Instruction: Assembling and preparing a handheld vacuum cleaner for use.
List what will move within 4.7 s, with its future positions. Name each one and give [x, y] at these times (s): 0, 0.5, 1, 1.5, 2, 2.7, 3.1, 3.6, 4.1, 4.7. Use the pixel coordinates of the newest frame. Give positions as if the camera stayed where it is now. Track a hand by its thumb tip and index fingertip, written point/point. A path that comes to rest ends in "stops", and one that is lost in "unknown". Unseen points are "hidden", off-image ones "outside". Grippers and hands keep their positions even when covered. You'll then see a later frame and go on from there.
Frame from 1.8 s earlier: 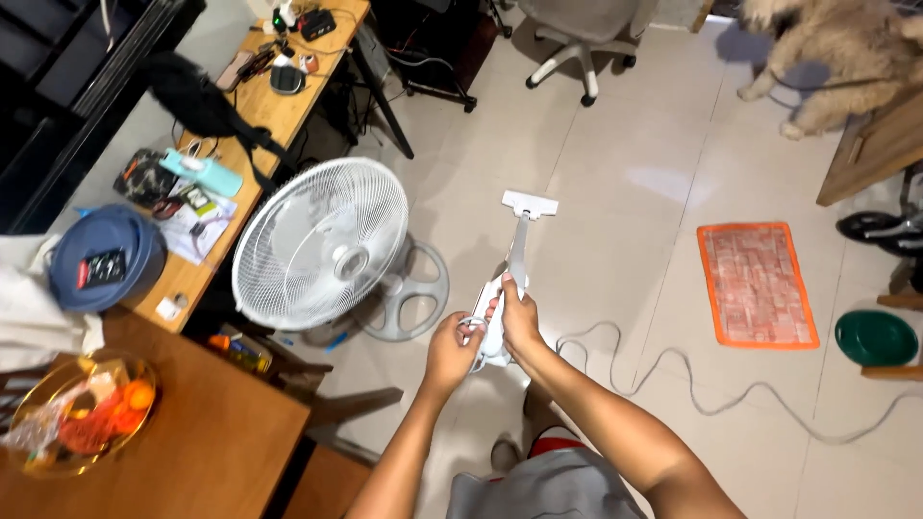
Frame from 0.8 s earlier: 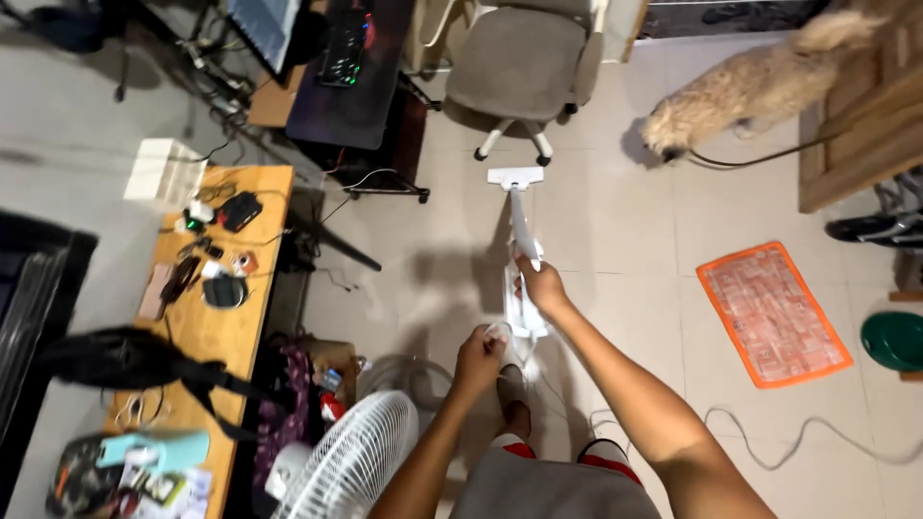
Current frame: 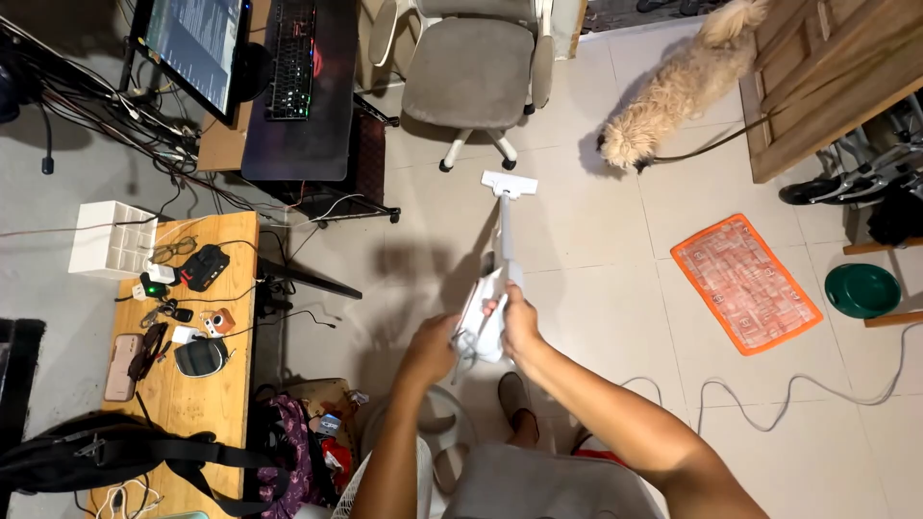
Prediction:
white stick vacuum cleaner: [490, 288] [475, 292] [488, 272] [528, 236] [534, 263] [530, 264] [503, 296] [552, 222] [608, 107] [620, 12]
long gray power cord: [702, 396] [701, 386] [701, 386] [684, 392] [687, 390] [679, 383] [620, 317] [652, 195] [715, 83] outside
left hand: [450, 344]/[457, 315] [463, 352]/[457, 322] [475, 336]/[470, 312] [544, 277]/[535, 256] [527, 294]/[517, 278] [524, 281]/[511, 269] [485, 330]/[478, 314] [546, 246]/[535, 234] [607, 128]/[592, 119] [616, 27]/[600, 34]
right hand: [509, 281]/[493, 292] [479, 307]/[471, 313] [473, 311]/[475, 292] [515, 341]/[513, 317] [523, 351]/[515, 330] [472, 372]/[472, 358] [640, 259]/[650, 268] [669, 138]/[680, 149] [744, 31]/[742, 40] outside

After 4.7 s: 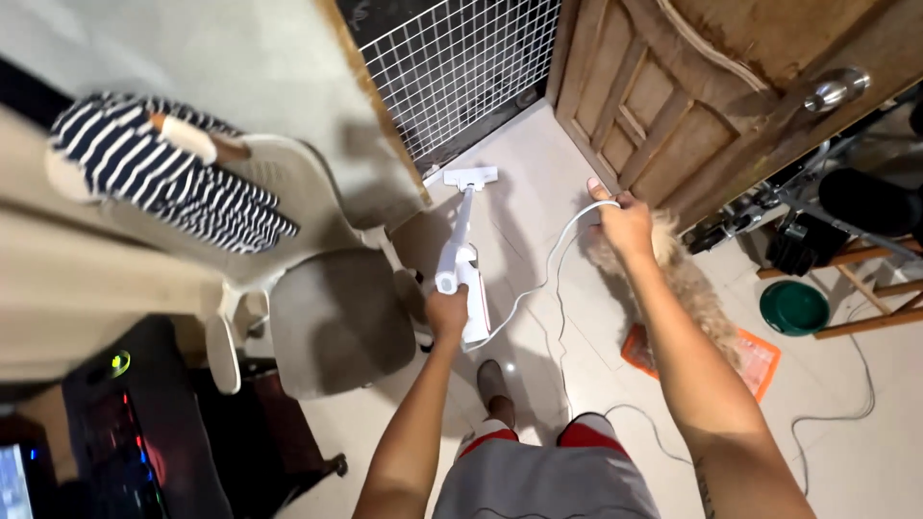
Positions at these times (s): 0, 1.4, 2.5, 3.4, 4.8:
white stick vacuum cleaner: [460, 262] [488, 166] [481, 127] [488, 138] [563, 148]
long gray power cord: [560, 242] [605, 145] [608, 151] [633, 154] [679, 182]
wooden panel door with silver knob: [707, 94] [707, 94] [707, 94] [707, 94] [771, 30]
left hand: [465, 283]/[453, 290] [488, 205]/[483, 199] [464, 169]/[471, 169] [459, 132]/[470, 158] [572, 160]/[567, 168]
right hand: [591, 182]/[599, 213] [684, 81]/[669, 104] [688, 75]/[681, 98] [744, 53]/[736, 80] [807, 110]/[838, 82]

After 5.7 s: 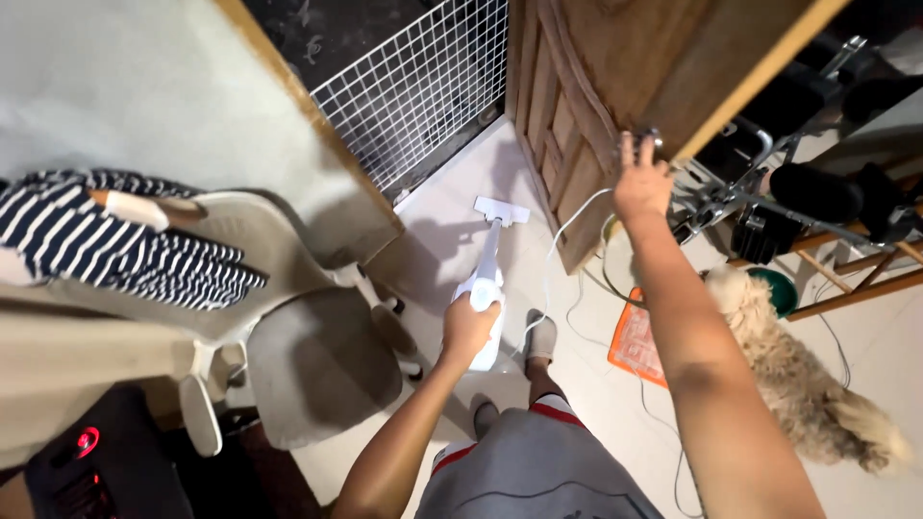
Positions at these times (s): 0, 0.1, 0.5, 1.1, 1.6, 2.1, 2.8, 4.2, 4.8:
white stick vacuum cleaner: [485, 288] [471, 313] [461, 410] [559, 459] [556, 402] [537, 250] [507, 234] [593, 255] [559, 280]
long gray power cord: [562, 231] [551, 244] [506, 280] [723, 363] [653, 319] [610, 303] [587, 277] [633, 298] [623, 321]
wooden panel door with silver knob: [627, 94] [604, 104] [554, 124] [452, 42] stops
left hand: [497, 303]/[483, 304] [483, 330]/[469, 331] [475, 442]/[463, 433] [577, 505]/[569, 494] [573, 454]/[557, 442] [538, 293]/[526, 285] [497, 268]/[491, 266] [579, 287]/[574, 277] [527, 314]/[525, 308]
right hand: [631, 180]/[630, 134] [609, 186]/[606, 135] [548, 218]/[543, 179] [884, 209]/[855, 222] [725, 281]/[722, 288] [646, 333]/[650, 332] [604, 303]/[613, 313] [645, 336]/[649, 343] [653, 344]/[658, 350]

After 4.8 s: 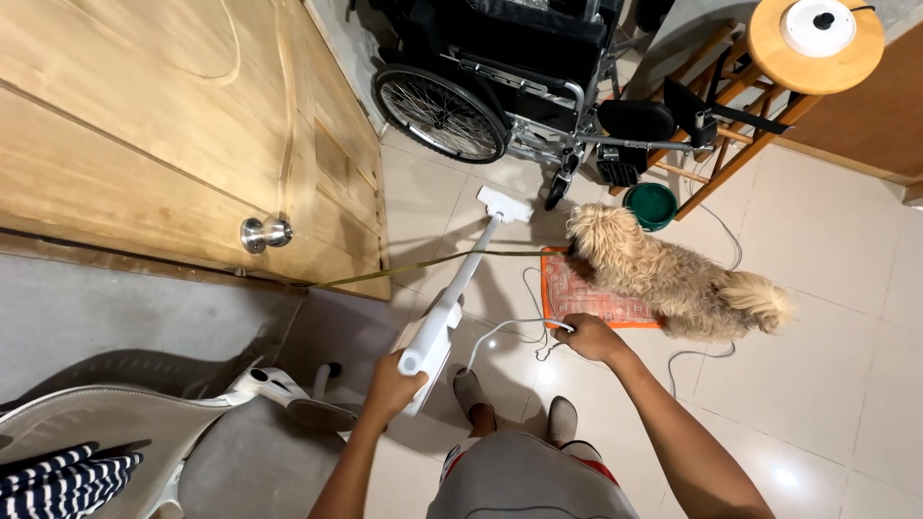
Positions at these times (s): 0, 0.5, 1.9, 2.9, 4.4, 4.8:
white stick vacuum cleaner: [440, 320] [467, 295] outside [415, 483] [404, 273] [421, 412]
long gray power cord: [522, 320] [524, 304] [512, 399] [475, 419] [476, 295] [494, 364]
left hand: [421, 371]/[420, 363] [463, 342]/[457, 328] outside [418, 504]/[415, 491] [419, 306]/[409, 304] [433, 446]/[425, 438]
right hand: [553, 333]/[563, 333] [545, 331]/[554, 333] [535, 397]/[541, 387] [494, 441]/[505, 431] [505, 326]/[515, 325] [517, 367]/[524, 358]

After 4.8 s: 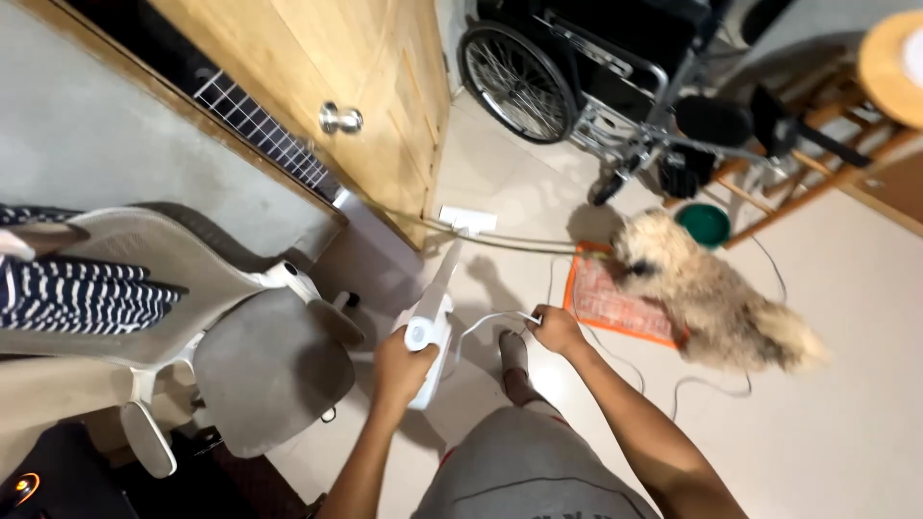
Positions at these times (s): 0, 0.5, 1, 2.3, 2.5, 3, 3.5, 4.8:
white stick vacuum cleaner: [430, 314] outside outside outside outside outside [654, 383] [662, 398]
long gray power cord: [505, 314] [560, 445] outside outside outside [750, 512] [724, 464] [747, 497]
left hand: [433, 345]/[427, 339] outside outside outside outside outside [641, 416]/[629, 401] [650, 432]/[640, 415]
right hand: [526, 322]/[535, 318] [611, 438]/[614, 440] outside unknown

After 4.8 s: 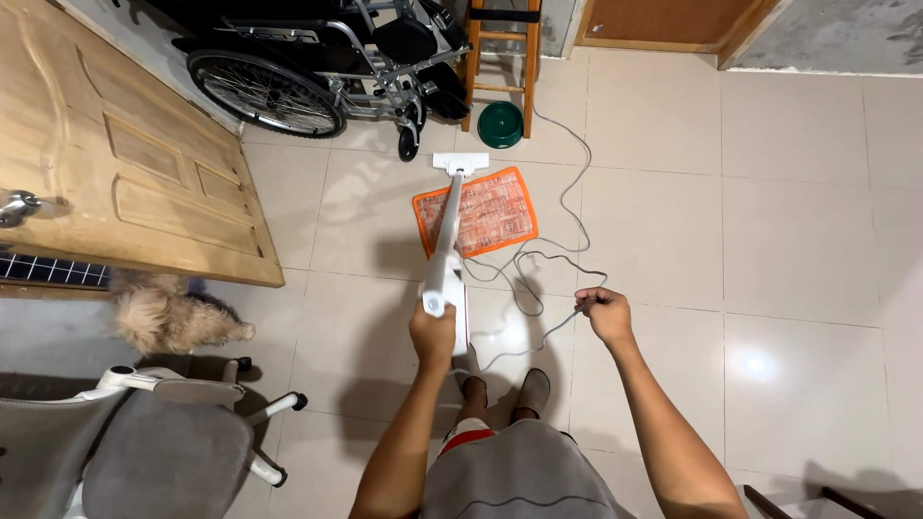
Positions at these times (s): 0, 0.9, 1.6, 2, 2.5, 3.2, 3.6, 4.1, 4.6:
white stick vacuum cleaner: [446, 274] [421, 322] [401, 363] [381, 356] [400, 306] [344, 314] [362, 295] [370, 270] [377, 237]
long gray power cord: [565, 310] [533, 306] [508, 306] [508, 303] [477, 281] [448, 275] [452, 266] [465, 244] [470, 241]
left hand: [448, 306]/[439, 298] [416, 357]/[410, 351] [397, 415]/[392, 407] [373, 406]/[370, 397] [380, 343]/[383, 346] [357, 350]/[360, 354] [381, 347]/[378, 344] [384, 310]/[383, 308] [387, 271]/[384, 270]
right hand: [589, 303]/[577, 297] [550, 294]/[541, 290] [518, 301]/[510, 301] [515, 295]/[509, 295] [463, 310]/[462, 311] [438, 299]/[440, 299] [444, 290]/[447, 291] [465, 259]/[465, 262] [472, 254]/[474, 257]

